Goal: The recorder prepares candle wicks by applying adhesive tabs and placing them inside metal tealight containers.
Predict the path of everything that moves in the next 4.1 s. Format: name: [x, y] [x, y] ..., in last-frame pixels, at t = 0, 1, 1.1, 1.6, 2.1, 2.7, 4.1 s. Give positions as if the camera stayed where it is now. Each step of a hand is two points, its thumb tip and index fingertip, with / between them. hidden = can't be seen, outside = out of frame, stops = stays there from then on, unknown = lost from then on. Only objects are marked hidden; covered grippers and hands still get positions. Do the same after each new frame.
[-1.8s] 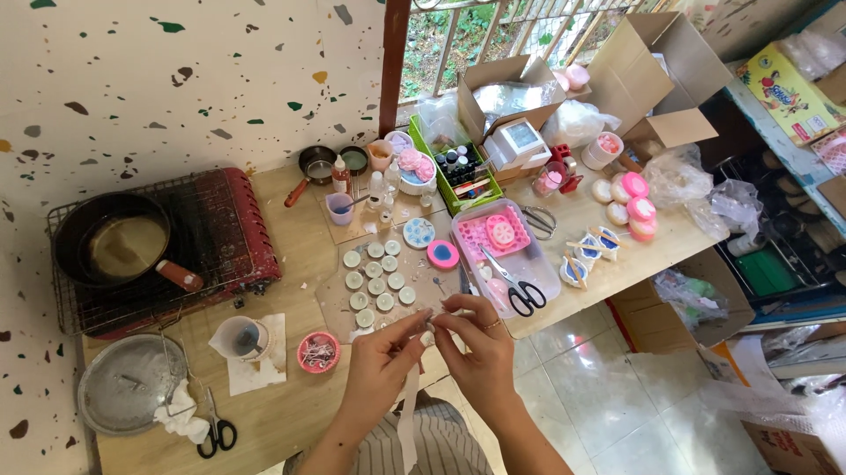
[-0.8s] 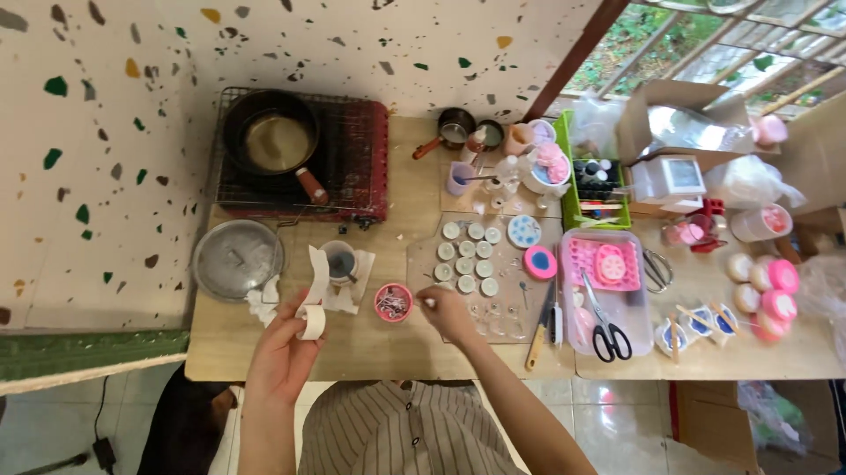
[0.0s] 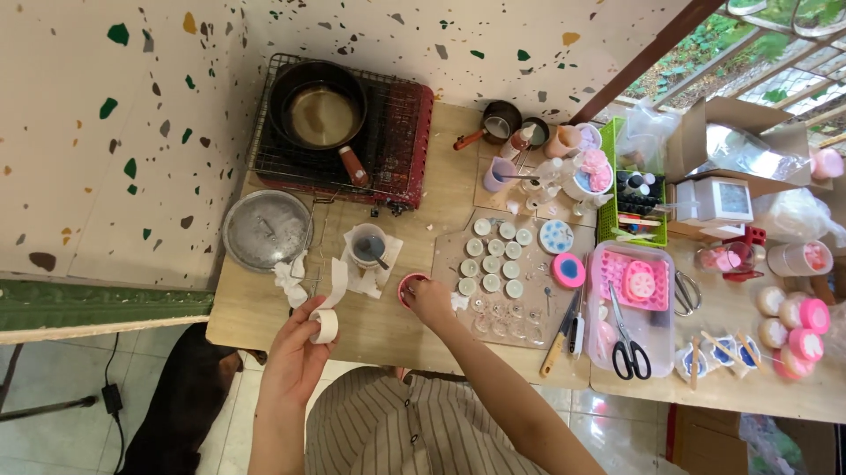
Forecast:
white roll of adhesive tabs: [324, 325] [340, 323] [348, 319] [469, 229] [468, 223] [451, 217] [410, 245]
left hand: [317, 322]/[321, 299] [334, 319]/[338, 299] [342, 314]/[346, 295] [460, 220]/[468, 211] [465, 213]/[470, 206] [449, 213]/[449, 206] [414, 243]/[412, 232]
right hand: [405, 293]/[407, 289] [400, 290]/[402, 284] [400, 290]/[401, 284] [396, 277]/[404, 255] [405, 267]/[409, 249] [422, 278]/[419, 274] [402, 289]/[403, 284]

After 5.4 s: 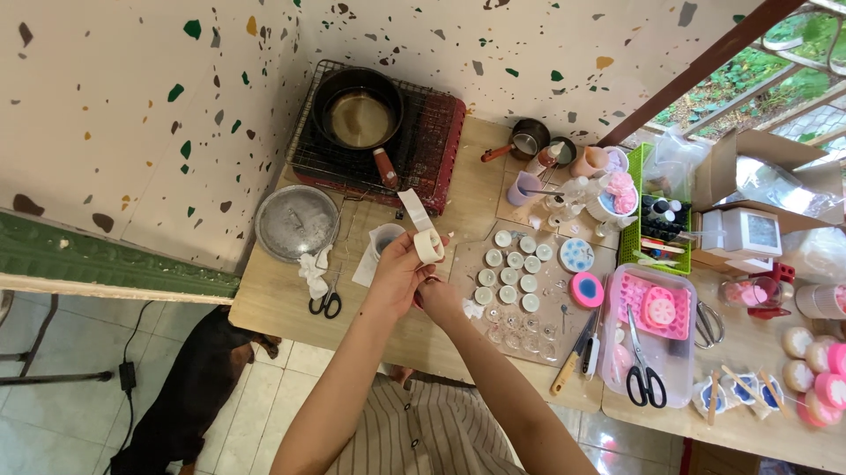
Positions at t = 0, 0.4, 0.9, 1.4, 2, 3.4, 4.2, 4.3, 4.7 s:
white roll of adhesive tabs: [428, 245] [421, 247] [423, 249] [443, 243] [650, 305] [682, 404] [665, 403] [662, 404] [648, 399]
short candle wick with metal base: hidden hidden [431, 295] [448, 290] [602, 346] [721, 391] [715, 395] [712, 391] [702, 390]
left hand: [430, 242]/[432, 234] [422, 242]/[425, 235] [424, 246]/[427, 240] [450, 241]/[448, 237] [659, 308]/[653, 296] [681, 398]/[716, 387] [668, 395]/[698, 391] [665, 396]/[696, 388] [652, 397]/[683, 393]
right hand: [422, 296]/[423, 295] [429, 295]/[427, 287] [431, 299]/[427, 293] [456, 300]/[455, 290] [596, 351]/[601, 344] [727, 401]/[735, 392] [714, 399]/[730, 395] [714, 396]/[724, 390] [715, 399]/[692, 380]

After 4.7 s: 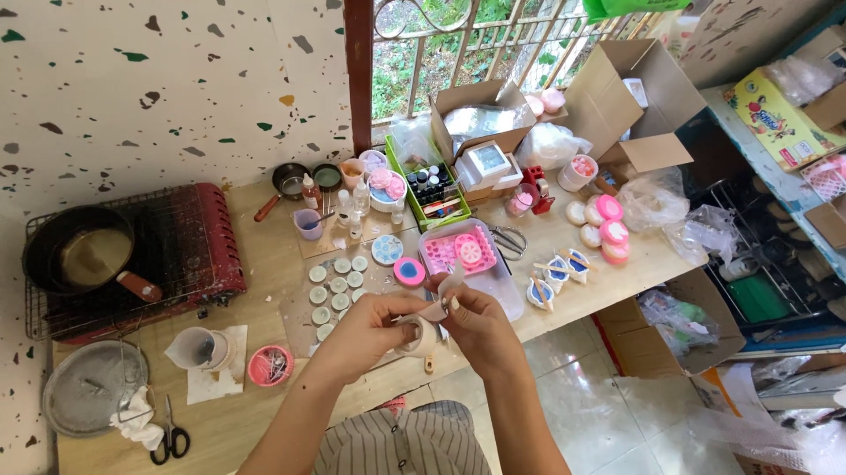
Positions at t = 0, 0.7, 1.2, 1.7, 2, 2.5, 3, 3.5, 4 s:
white roll of adhesive tabs: [416, 336] [291, 325] [309, 386] [385, 356] [393, 353] [395, 354] [396, 361] [341, 345] [170, 413]
short candle wick with metal base: [447, 302] [437, 306] [408, 344] [412, 329] [426, 321] [421, 319] [419, 326] hidden hidden
clear tealight cup: hidden hidden [332, 354] [407, 324] [418, 319] [416, 319] [416, 324] [423, 330] hidden
left hand: [417, 333]/[438, 313] [283, 318]/[306, 305] [325, 356]/[330, 349] [405, 319]/[411, 315] [412, 315]/[423, 312] [413, 315]/[423, 313] [416, 320]/[422, 323] [339, 317]/[350, 316] [155, 420]/[152, 390]
right hand: [454, 303]/[441, 298] [442, 301]/[438, 301] [409, 346]/[410, 342] [425, 344]/[416, 329] [434, 326]/[433, 315] [428, 324]/[425, 312] [420, 328]/[421, 318] [422, 326]/[423, 323] [355, 352]/[350, 343]

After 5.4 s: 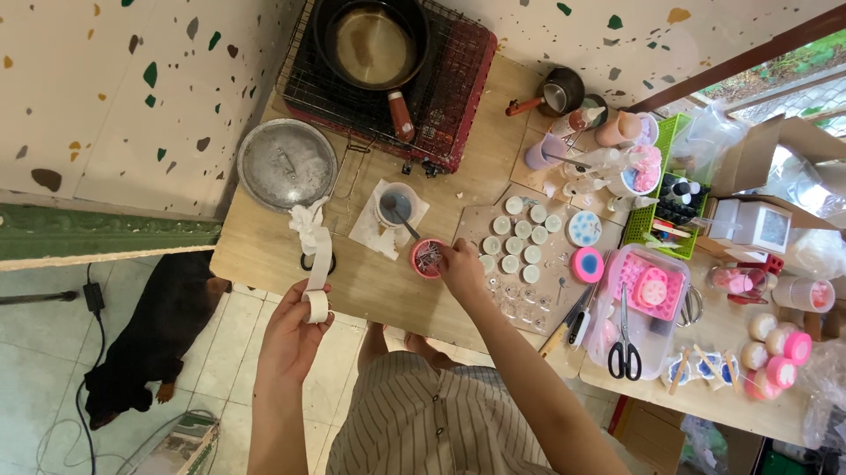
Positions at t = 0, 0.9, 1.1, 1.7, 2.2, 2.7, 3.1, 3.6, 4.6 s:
white roll of adhesive tabs: [316, 306] [318, 311] [320, 311] [390, 242] [462, 221] [468, 214] [505, 226] [431, 218] [426, 231]
left hand: [310, 303]/[316, 280] [312, 306]/[318, 285] [313, 309]/[321, 286] [390, 234]/[399, 219] [464, 212]/[475, 200] [471, 208]/[478, 199] [507, 224]/[513, 212] [438, 215]/[442, 201] [432, 228]/[434, 217]
right hand: [440, 260]/[440, 254] [441, 262]/[433, 252] [437, 261]/[429, 251] [433, 258]/[426, 255] [429, 262]/[436, 247] [448, 265]/[448, 257] [480, 287]/[482, 282] [447, 270]/[446, 258] [436, 261]/[440, 263]

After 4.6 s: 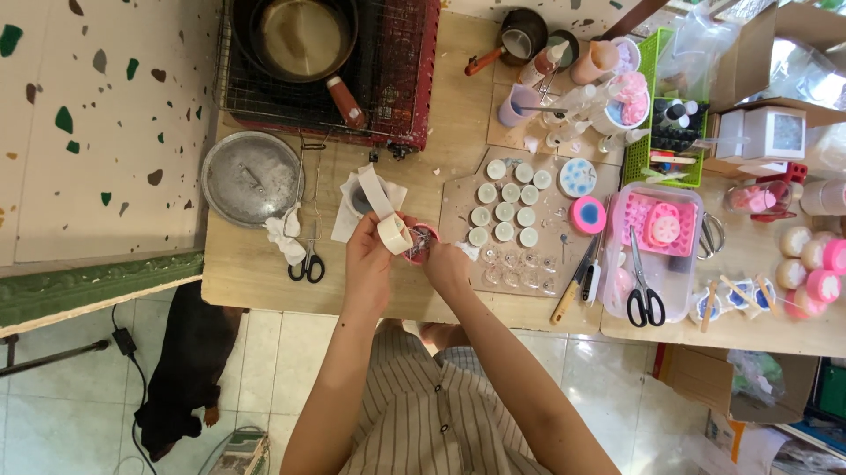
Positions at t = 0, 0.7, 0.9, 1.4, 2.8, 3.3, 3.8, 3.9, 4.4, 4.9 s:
white roll of adhesive tabs: [394, 234] [394, 235] [393, 237] [388, 236] [398, 228] [529, 227] [602, 238] [609, 240] [598, 321] [571, 356]
short candle wick with metal base: hidden hidden hidden hidden [438, 243] [516, 305] [578, 327] [582, 329] [633, 326] [624, 342]
left hand: [400, 230]/[400, 216] [399, 229]/[399, 215] [397, 231]/[397, 216] [395, 233]/[394, 218] [403, 224]/[403, 212] [535, 226]/[540, 218] [606, 235]/[620, 229] [613, 239]/[625, 233] [605, 325]/[618, 310] [572, 352]/[599, 335]
right hand: [426, 251]/[432, 252] [433, 249]/[431, 238] [430, 249]/[429, 241] [439, 254]/[443, 250] [443, 244]/[438, 240] [517, 314]/[521, 308] [581, 331]/[589, 326] [587, 335]/[594, 330] [640, 342]/[641, 332] [630, 353]/[637, 341]

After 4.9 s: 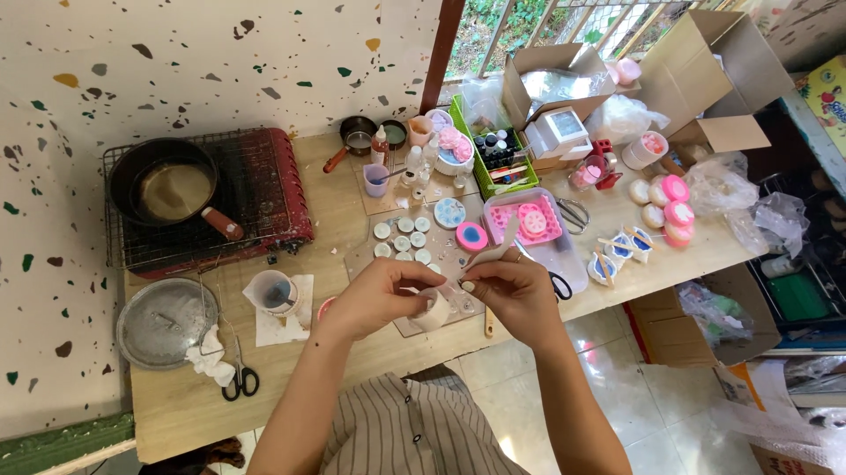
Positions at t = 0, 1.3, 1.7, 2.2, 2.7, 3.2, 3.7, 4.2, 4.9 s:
white roll of adhesive tabs: [431, 309] [433, 308] [434, 308] [437, 318] [433, 310] [438, 297] [434, 299] [428, 293] [395, 314]
short candle wick with metal base: [460, 280] [455, 281] [458, 282] [451, 297] [450, 292] [447, 281] [442, 281] [458, 286] [454, 311]
left hand: [428, 304]/[443, 284] [436, 303]/[445, 285] [435, 305]/[446, 285] [439, 311]/[446, 298] [440, 286]/[443, 288] [440, 278]/[438, 278] [431, 273]/[437, 272] [420, 275]/[421, 278] [413, 306]/[416, 302]
right hand: [469, 285]/[467, 275] [461, 284]/[461, 281] [467, 288]/[462, 286] [460, 300]/[461, 294] [458, 295]/[458, 287] [456, 285]/[453, 286] [448, 286]/[447, 283] [462, 289]/[463, 281] [458, 316]/[458, 315]

